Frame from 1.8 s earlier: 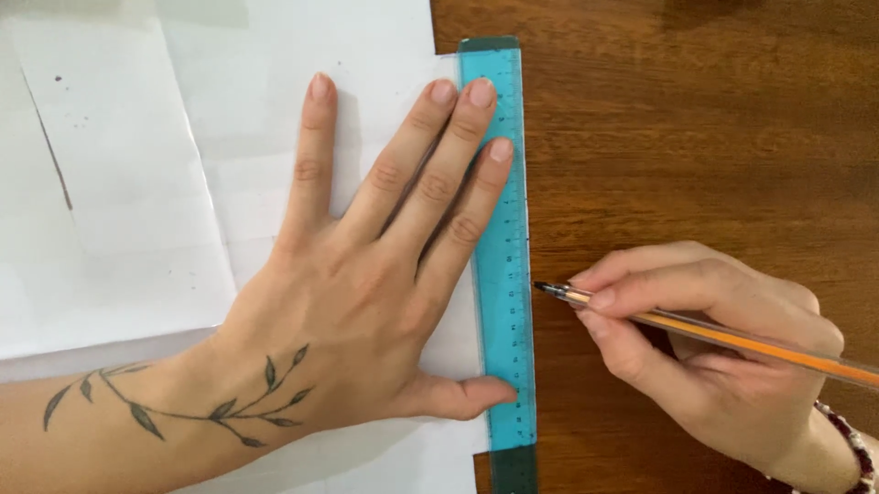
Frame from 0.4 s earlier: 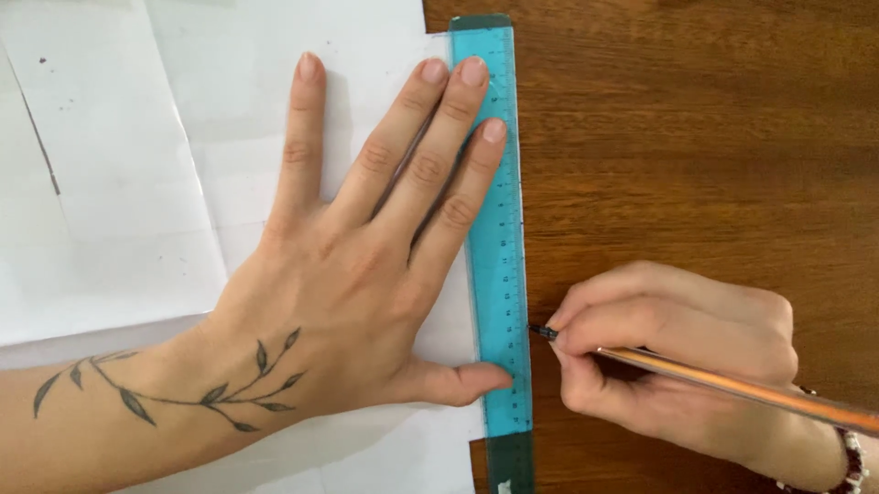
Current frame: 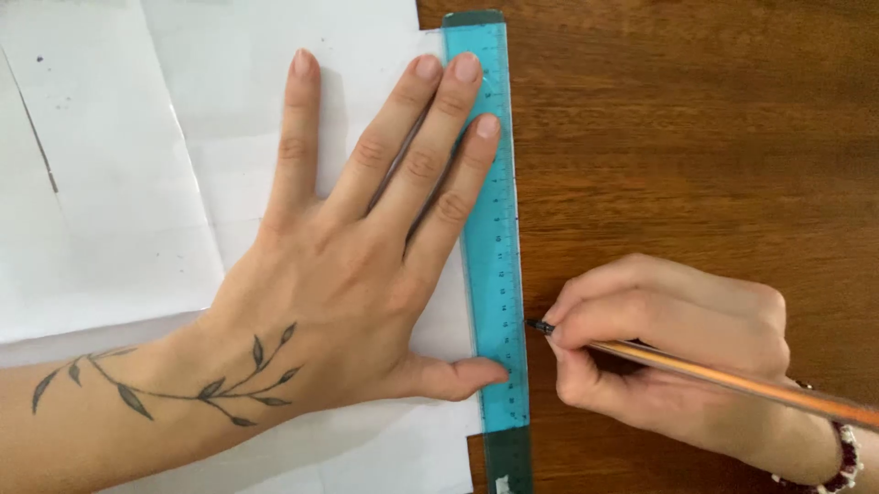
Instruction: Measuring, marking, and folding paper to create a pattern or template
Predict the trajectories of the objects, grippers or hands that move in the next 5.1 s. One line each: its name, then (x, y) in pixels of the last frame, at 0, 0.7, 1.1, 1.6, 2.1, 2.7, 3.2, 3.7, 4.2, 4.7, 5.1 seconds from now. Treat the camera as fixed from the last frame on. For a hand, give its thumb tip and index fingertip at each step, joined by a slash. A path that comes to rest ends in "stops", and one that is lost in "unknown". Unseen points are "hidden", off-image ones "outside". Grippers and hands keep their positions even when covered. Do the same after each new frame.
turquoise transparent ruler: (494, 291) (488, 305) (478, 327) (471, 358) (508, 345) (722, 240) (594, 421) (442, 379) (448, 343) (458, 340) (459, 335)
orange ballpoint pen: (725, 379) (776, 305) outside (605, 467) (622, 459) (798, 365) outside outside (608, 483) (603, 485) (600, 479)
left hand: (522, 381)/(492, 115) (514, 376)/(503, 155) (508, 376)/(462, 223) (462, 293)/(453, 235) (422, 312)/(388, 197) (386, 433)/(429, 306) unknown
right hand: (552, 320)/(559, 347) (640, 311)/(652, 306) (567, 490)/(505, 419) (501, 466)/(490, 416) (513, 421)/(544, 387) (742, 325)/(780, 242) (601, 486)/(600, 453) (486, 469)/(477, 431) (516, 414)/(513, 380) stops

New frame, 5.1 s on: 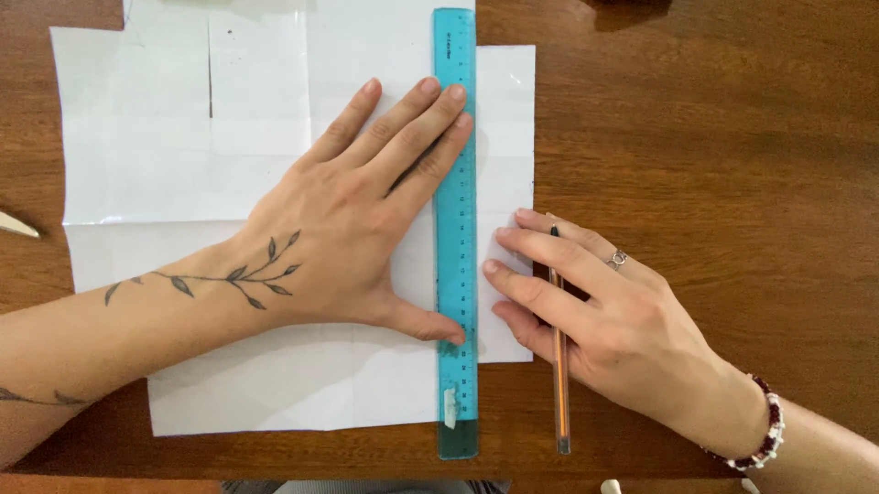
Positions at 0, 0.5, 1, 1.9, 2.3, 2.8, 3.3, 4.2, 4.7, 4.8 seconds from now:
turquoise transparent ruler: (456, 232) (458, 230) (458, 229) (459, 230) (458, 226) (450, 224) (448, 225) (441, 227) (442, 259) (442, 259)
orange ballpoint pen: (559, 340) (561, 339) (561, 339) (566, 341) (760, 233) (635, 208) (598, 233) (720, 223) (720, 203) (663, 204)
left hand: (465, 347)/(469, 120) (466, 345)/(473, 119) (469, 346)/(472, 118) (468, 350)/(473, 116) (469, 349)/(473, 115) (464, 349)/(465, 113) (459, 349)/(461, 117) (468, 344)/(451, 127) (419, 215)/(402, 212) (416, 211)/(401, 213)
right hand: (496, 305)/(493, 271) (497, 301)/(496, 270) (500, 301)/(495, 271) (498, 308)/(496, 269) (744, 182)/(684, 210) (539, 243)/(534, 242) (504, 255)/(506, 252) (665, 228)/(690, 206) (663, 202)/(624, 200) (645, 189)/(620, 190)

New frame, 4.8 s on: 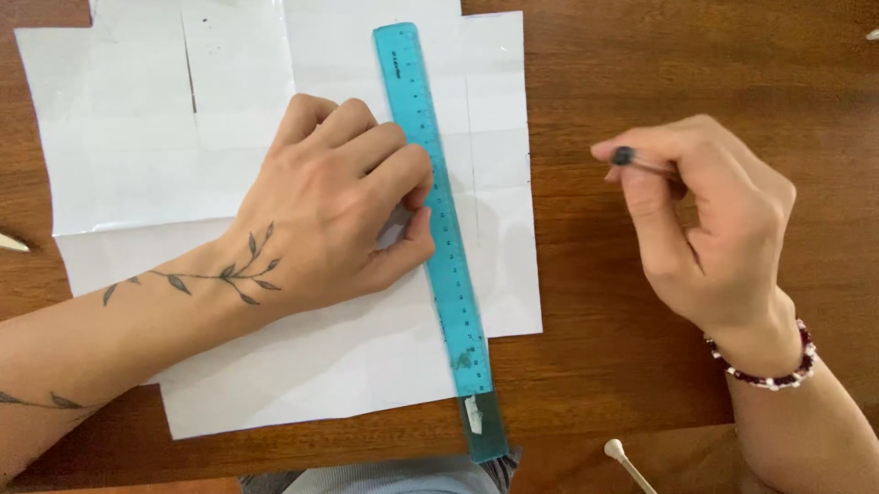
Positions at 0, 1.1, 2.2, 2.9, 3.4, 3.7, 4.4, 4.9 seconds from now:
turquoise transparent ruler: (444, 240) (447, 246) (447, 207) (439, 177) (446, 197) stops
orange ballpoint pen: (657, 167) (556, 234) (549, 259) (609, 255) (653, 252) (647, 240) (613, 245) (610, 248)
left hand: (414, 195)/(399, 197) (470, 303)/(426, 151) (469, 297)/(443, 90) (466, 275)/(436, 87) (475, 291)/(441, 96) stops
right hand: (638, 154)/(613, 157) (533, 232)/(533, 207) (526, 244)/(526, 219) (657, 266)/(641, 256) (733, 231)/(644, 262) (554, 248)/(594, 229) (495, 240)/(497, 240) (494, 238)/(498, 244)

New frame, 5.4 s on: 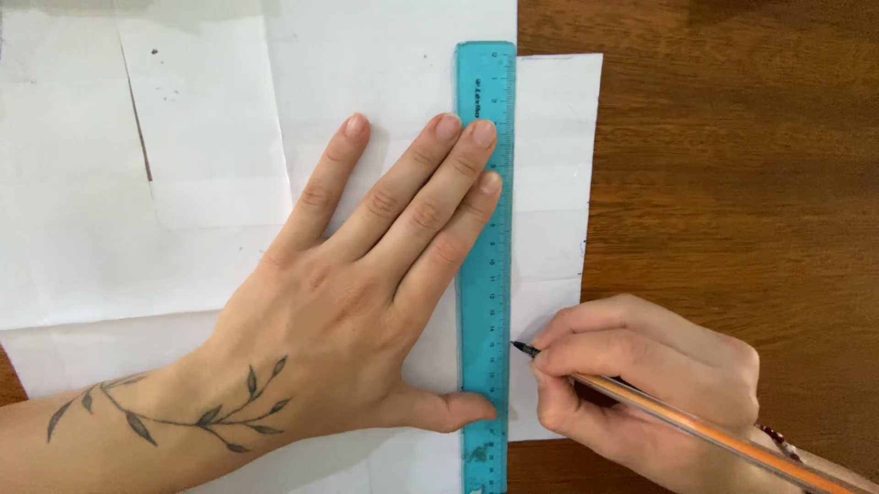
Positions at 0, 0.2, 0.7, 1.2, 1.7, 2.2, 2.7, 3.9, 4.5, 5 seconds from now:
turquoise transparent ruler: (486, 307) (487, 308) (486, 310) (486, 307) (487, 282) (488, 292) (489, 294) (487, 295) (491, 316) (472, 356)
orange ballpoint pen: (694, 425) (693, 425) (762, 348) (759, 221) (703, 232) (699, 228) (701, 239) (687, 299) (792, 308) (573, 485)
left hand: (511, 418)/(491, 175) (507, 419)/(491, 173) (508, 432)/(493, 173) (506, 425)/(494, 169) (516, 413)/(497, 164) (514, 418)/(497, 168) (516, 416)/(497, 171) (514, 426)/(495, 175) (516, 444)/(496, 184) (453, 411)/(526, 250)
right hand: (537, 355)/(542, 368) (536, 355)/(540, 364) (623, 335)/(639, 333) (572, 225)/(599, 221) (547, 208)/(567, 216) (538, 199)/(559, 212) (547, 197)/(561, 215) (529, 257)/(538, 283) (646, 188)/(631, 262) (464, 475)/(511, 373)

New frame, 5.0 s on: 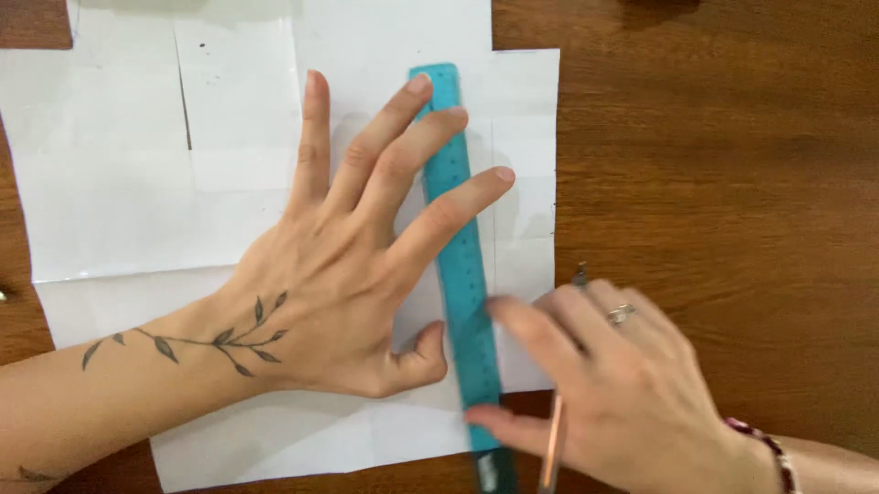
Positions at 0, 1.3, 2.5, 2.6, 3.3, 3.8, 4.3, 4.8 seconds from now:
turquoise transparent ruler: (464, 288) (544, 178) (543, 173) stops
orange ballpoint pen: (558, 405) (724, 171) (687, 129) (688, 130) (691, 126) (647, 155) (660, 164) (686, 151)
left hand: (449, 330)/(504, 177) (461, 318)/(512, 211) (463, 287)/(520, 209) (466, 290)/(518, 208) (466, 285)/(518, 210) (460, 280)/(514, 207) (478, 302)/(519, 203) (477, 299)/(521, 208)
right hand: (461, 411)/(499, 311) (645, 195)/(612, 132) (625, 150)/(655, 147) (623, 152)/(652, 149) (629, 146)/(656, 136) (561, 173)/(566, 169) (580, 168)/(584, 177) (618, 168)/(629, 163)

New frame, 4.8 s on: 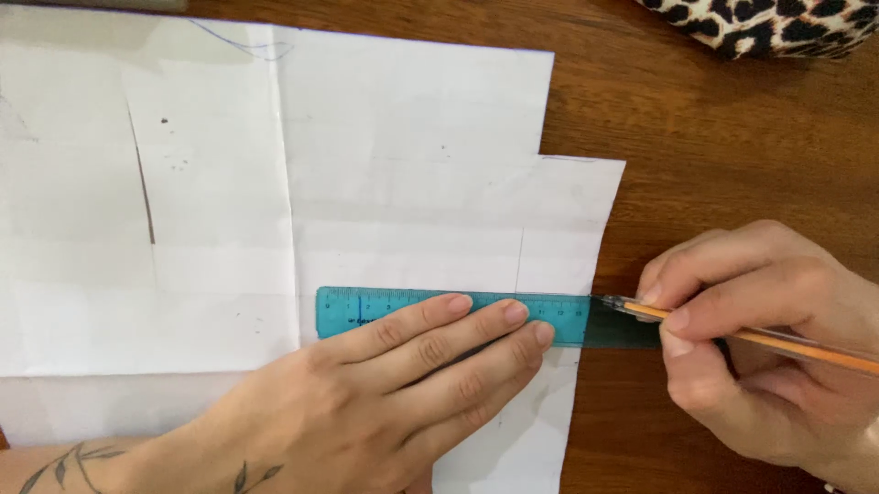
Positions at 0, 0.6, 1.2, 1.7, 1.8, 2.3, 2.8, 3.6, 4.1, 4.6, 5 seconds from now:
turquoise transparent ruler: (573, 320) (546, 408) (558, 457) (548, 440) (547, 458) (548, 452) (549, 449) (548, 439) (549, 441) (551, 440) (554, 450)
orange ballpoint pen: (758, 338) (832, 312) (702, 409) (679, 375) (700, 390) (682, 385) (678, 382) (689, 382) (693, 385) (787, 391) (769, 476)
left hand: (474, 482)/(542, 360) outside/(518, 453) outside outside/(552, 473) outside/(556, 492) outside/(553, 485) outside/(556, 479) outside/(553, 474) outside/(554, 474) outside/(556, 475) outside/(559, 478)
right hand: (666, 321)/(682, 325) (792, 309)/(817, 282) (707, 473)/(704, 436) (684, 427)/(658, 379) (693, 428)/(679, 393) (684, 418)/(670, 395) (679, 414)/(636, 354) (681, 405)/(644, 359) (680, 418)/(678, 394) (731, 467)/(696, 419) (616, 472)/(629, 475)

